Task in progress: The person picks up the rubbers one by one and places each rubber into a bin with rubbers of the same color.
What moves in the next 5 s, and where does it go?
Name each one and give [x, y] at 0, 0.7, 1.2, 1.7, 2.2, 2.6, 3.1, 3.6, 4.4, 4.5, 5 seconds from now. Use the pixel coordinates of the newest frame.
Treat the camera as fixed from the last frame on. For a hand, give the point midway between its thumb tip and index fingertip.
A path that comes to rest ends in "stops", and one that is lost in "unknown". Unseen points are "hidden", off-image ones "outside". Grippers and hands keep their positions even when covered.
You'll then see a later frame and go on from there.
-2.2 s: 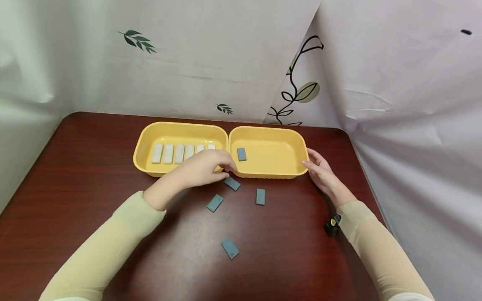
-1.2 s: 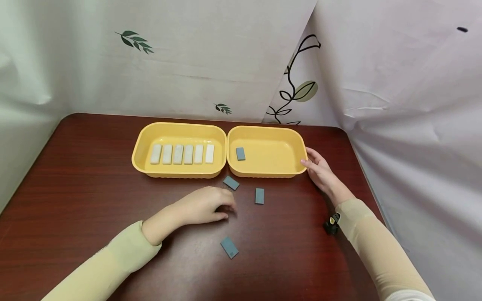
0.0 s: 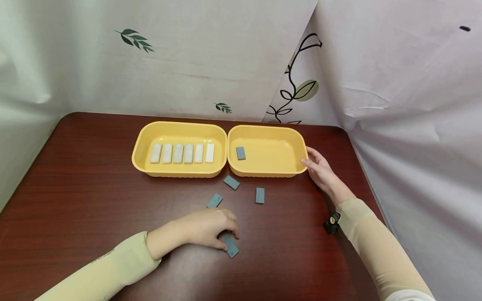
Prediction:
blue-gray rubber: [230, 247] [230, 246] [228, 245] [227, 244] [227, 244] [229, 238] [233, 225] [240, 198] [252, 160] [253, 158] [254, 151]
left hand: [227, 248] [225, 251] [223, 251] [222, 250] [221, 248] [226, 241] [230, 225] [237, 194] [251, 155] [252, 153] [254, 146]

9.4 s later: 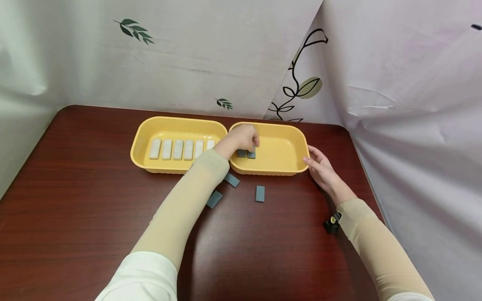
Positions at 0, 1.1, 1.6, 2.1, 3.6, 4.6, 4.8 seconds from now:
left hand: [252, 148] [252, 153] [254, 152] [255, 144] [235, 180] [216, 200] [214, 200]

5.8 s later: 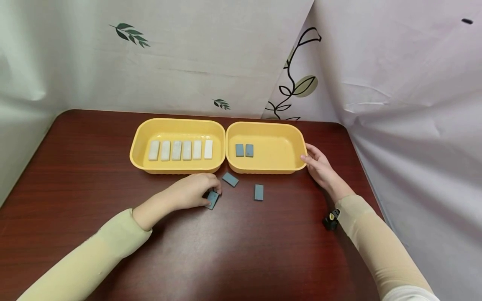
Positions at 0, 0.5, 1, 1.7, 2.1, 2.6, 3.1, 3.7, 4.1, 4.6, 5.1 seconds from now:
blue-gray rubber: [212, 200] [211, 202] [220, 197] [245, 170] [252, 158] [257, 151] stops
left hand: [210, 201] [210, 201] [219, 197] [244, 169] [252, 155] [257, 147] stops

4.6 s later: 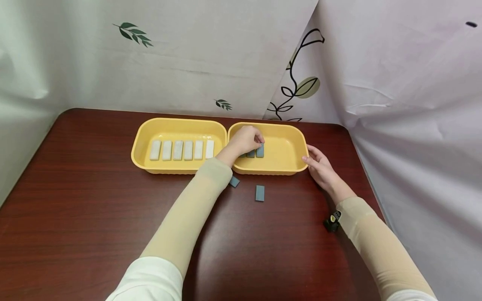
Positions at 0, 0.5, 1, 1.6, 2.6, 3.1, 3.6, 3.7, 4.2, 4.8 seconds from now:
left hand: [259, 144] [259, 144] [258, 145] [260, 151] [261, 148] [262, 136] [259, 135] [259, 136] [251, 148] [239, 169]

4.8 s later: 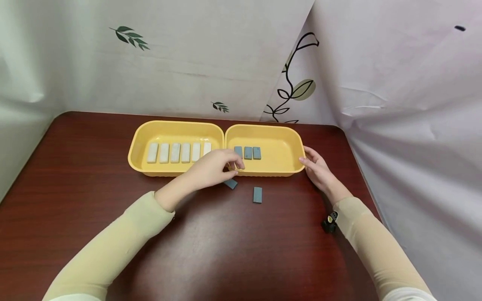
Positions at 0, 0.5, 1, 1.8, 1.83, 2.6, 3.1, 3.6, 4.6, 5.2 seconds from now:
blue-gray rubber: [230, 182] [230, 182] [230, 182] [231, 185] [231, 185] [232, 187] [232, 189] [230, 191] [235, 192] [249, 189]
left hand: [236, 171] [231, 183] [231, 189] [230, 191] [230, 191] [231, 190] [233, 191] [230, 194] [234, 196] [247, 192]

